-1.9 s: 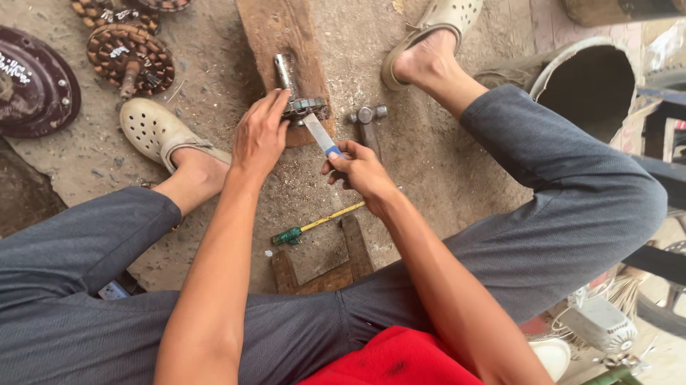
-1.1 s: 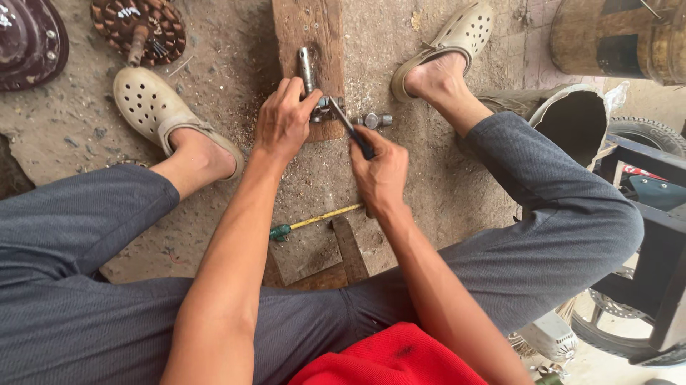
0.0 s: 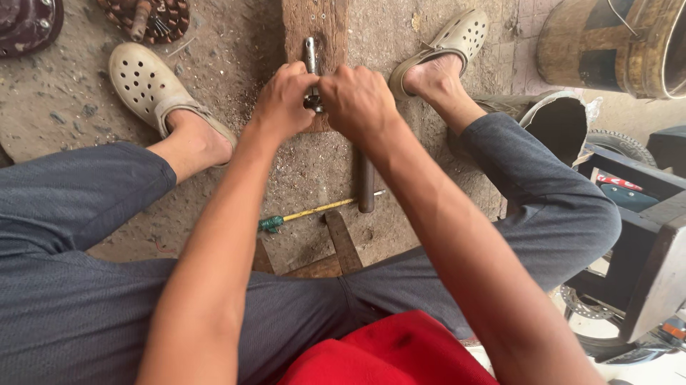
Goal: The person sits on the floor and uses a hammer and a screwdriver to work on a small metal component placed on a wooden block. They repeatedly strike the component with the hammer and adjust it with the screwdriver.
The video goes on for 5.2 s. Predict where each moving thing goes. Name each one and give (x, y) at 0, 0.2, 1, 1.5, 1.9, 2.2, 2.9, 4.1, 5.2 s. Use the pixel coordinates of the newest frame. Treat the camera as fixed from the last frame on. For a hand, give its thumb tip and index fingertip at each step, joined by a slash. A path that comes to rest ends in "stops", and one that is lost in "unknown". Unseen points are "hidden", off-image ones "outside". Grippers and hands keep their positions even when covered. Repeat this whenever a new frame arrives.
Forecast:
flat steel chisel with blue grip: hidden hidden (345, 85) hidden hidden hidden (332, 109) (330, 92) hidden
ball-peen hammer with wooden handle: (367, 171) (367, 171) (367, 171) (367, 171) (367, 171) (367, 171) (367, 171) (399, 139) (379, 152)
metal fan stator with steel shaft: (314, 99) (319, 93) (325, 100) (314, 72) (315, 68) (313, 65) (328, 95) (322, 64) (314, 76)
left hand: (302, 103)/(316, 85) (290, 102)/(319, 81) (291, 99)/(307, 89) (319, 94)/(310, 102) (318, 91)/(310, 97) (318, 96)/(305, 102) (311, 104)/(310, 105) (316, 102)/(317, 97) (315, 114)/(314, 115)
right hand: (336, 93)/(338, 97) (344, 87)/(342, 81) (353, 66)/(344, 72) (338, 90)/(333, 75) (335, 95)/(334, 77) (336, 93)/(334, 64) (399, 79)/(390, 81) (404, 197)/(417, 183) (406, 207)/(417, 196)

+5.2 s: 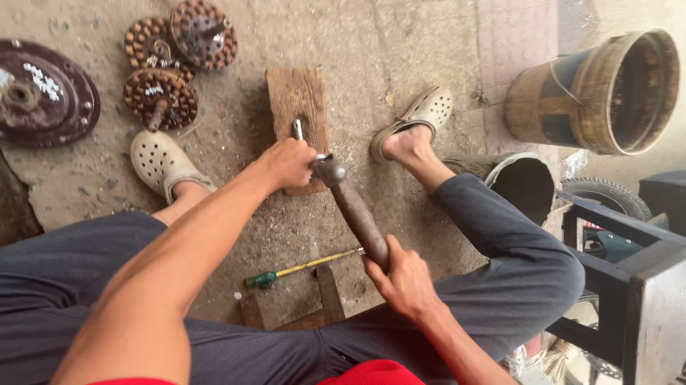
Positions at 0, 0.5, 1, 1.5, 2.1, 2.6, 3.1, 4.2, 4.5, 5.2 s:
flat steel chisel with blue grip: hidden (318, 173) (324, 163) (331, 152) (327, 158) (326, 145) (312, 140) (326, 165) (325, 162) (322, 156)
ball-peen hammer with wooden handle: (354, 209) (403, 194) (357, 206) (402, 196) (390, 200) (402, 198) (416, 198) (403, 197) (361, 226) (361, 209)
metal fan stator with steel shaft: (301, 139) (304, 151) (304, 138) (315, 131) (317, 158) (322, 146) (326, 150) (310, 144) (299, 154) (307, 143)
left hand: (303, 172)/(303, 172) (305, 176)/(308, 169) (303, 169)/(310, 161) (313, 169)/(318, 158) (294, 169)/(315, 154) (337, 154)/(335, 150) (321, 149)/(320, 142) (320, 167)/(323, 136) (314, 165)/(317, 150) (311, 167)/(316, 145)
right hand: (377, 262)/(387, 251) (388, 260)/(393, 257) (378, 259)/(392, 251) (386, 260)/(396, 252) (385, 251)/(392, 254) (390, 237)/(393, 243) (400, 227)/(400, 235) (398, 263)/(411, 236) (379, 270)/(391, 243) (366, 261)/(380, 240)

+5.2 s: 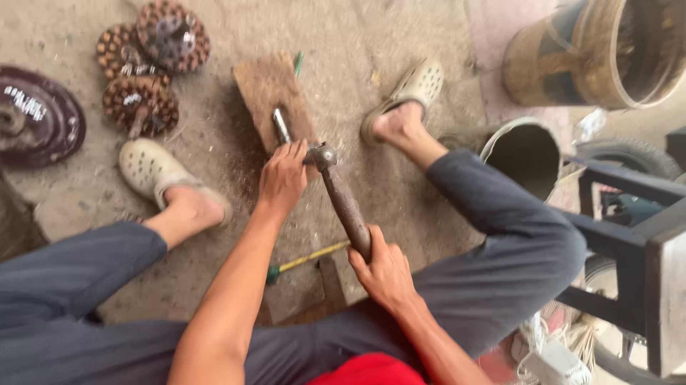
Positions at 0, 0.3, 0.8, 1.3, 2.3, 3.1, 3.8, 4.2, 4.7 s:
flat steel chisel with blue grip: (310, 151) (308, 149) (299, 129) (275, 129) (299, 143) hidden hidden (307, 153) (305, 143)
ball-peen hammer with wooden handle: (343, 200) (406, 189) (413, 185) (415, 191) (371, 188) (348, 196) (348, 167) (356, 182) (357, 177)
metal fan stator with steel shaft: (289, 140) (303, 141) (309, 138) (309, 138) (291, 128) (298, 136) (293, 113) (297, 137) (293, 127)
left hand: (300, 164)/(303, 141) (307, 155)/(306, 137) (306, 139)/(299, 132) (293, 135)/(287, 122) (305, 142)/(292, 112) (311, 144)/(299, 121) (317, 133)/(298, 95) (319, 138)/(293, 97) (317, 160)/(293, 125)
right hand: (355, 251)/(367, 230) (392, 237)/(398, 233) (396, 222)/(401, 226) (399, 220)/(401, 224) (377, 247)/(390, 213) (366, 239)/(382, 220) (366, 217)/(386, 199) (373, 222)/(383, 203) (367, 231)/(388, 216)

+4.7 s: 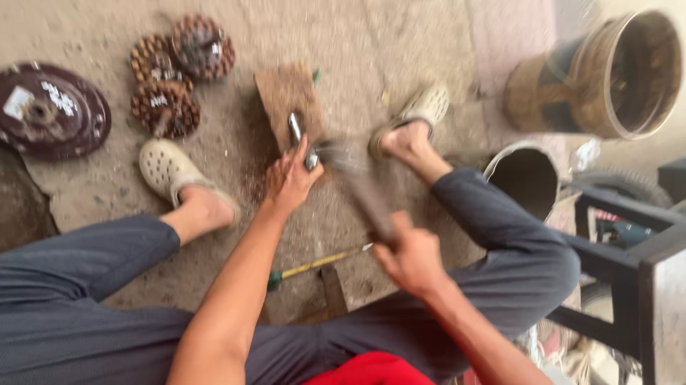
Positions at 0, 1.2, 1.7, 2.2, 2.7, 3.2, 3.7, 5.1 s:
flat steel chisel with blue grip: (312, 160) (248, 116) (342, 220) (347, 196) (319, 171) (309, 172) (330, 194) (317, 189)
ball-peen hammer with wooden handle: (363, 192) (375, 164) (359, 196) stops
metal fan stator with steel shaft: (302, 144) (310, 159) stops
left hand: (322, 177)/(302, 143) (261, 109)/(256, 115) (334, 211)/(340, 206) (287, 180)/(282, 154) (296, 177)/(298, 156) (296, 172)/(299, 159) (296, 169)/(300, 150) (292, 168)/(297, 154)
right hand: (369, 244)/(388, 232) (378, 201)/(392, 198) (363, 201)/(353, 218) (348, 198)/(345, 192) (322, 179)/(316, 173) (311, 185)/(309, 190) (336, 197)/(333, 195) (323, 193)/(318, 192)

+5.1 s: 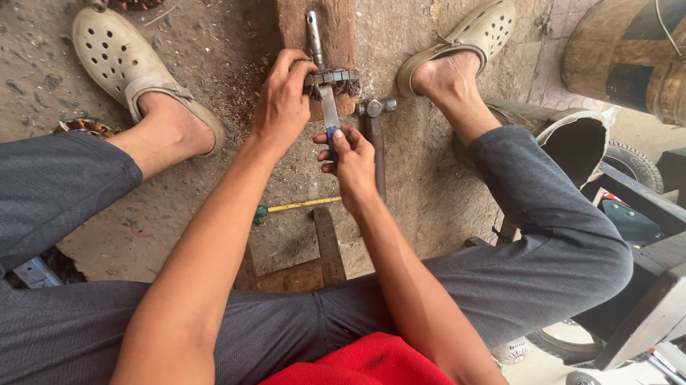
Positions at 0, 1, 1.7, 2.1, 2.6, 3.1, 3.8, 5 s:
flat steel chisel with blue grip: (331, 123) (334, 127) (336, 122) (332, 104) (337, 98) (338, 101) (340, 105) (303, 72)
ball-peen hammer with wooden handle: (376, 148) (376, 148) (376, 148) (376, 148) (376, 148) (376, 148) (376, 148) (359, 143)
metal fan stator with steel shaft: (329, 78) (332, 80) (338, 80) (336, 74) (343, 69) (338, 68) (347, 71) (334, 70)
left hand: (300, 86)/(310, 68) (306, 89)/(318, 66) (309, 86)/(316, 69) (311, 91)/(322, 56) (321, 93)/(329, 48) (313, 83)/(326, 49) (322, 89)/(334, 52) (323, 83)/(322, 67)
right hand: (338, 131)/(330, 126) (342, 133)/(333, 129) (341, 121)/(331, 117) (339, 108)/(331, 104) (342, 108)/(338, 101) (340, 108)/(336, 100) (340, 103)/(325, 102) (352, 165)/(371, 165)

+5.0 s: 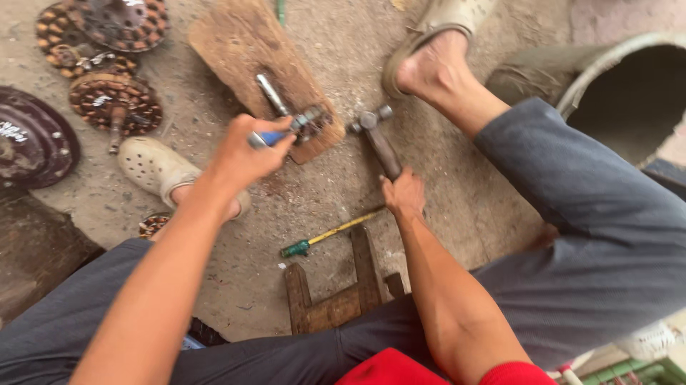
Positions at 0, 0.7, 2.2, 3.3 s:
flat steel chisel with blue grip: (272, 137) (288, 164) hidden hidden
ball-peen hammer with wooden handle: (385, 153) (405, 200) (346, 231) (336, 233)
left hand: (293, 139)/(291, 122) (300, 145)/(291, 116) (313, 130)/(303, 112) (319, 140)/(312, 110)
right hand: (382, 178)/(405, 171) (386, 224)/(400, 212) (369, 274)/(391, 258) (364, 271)/(385, 255)

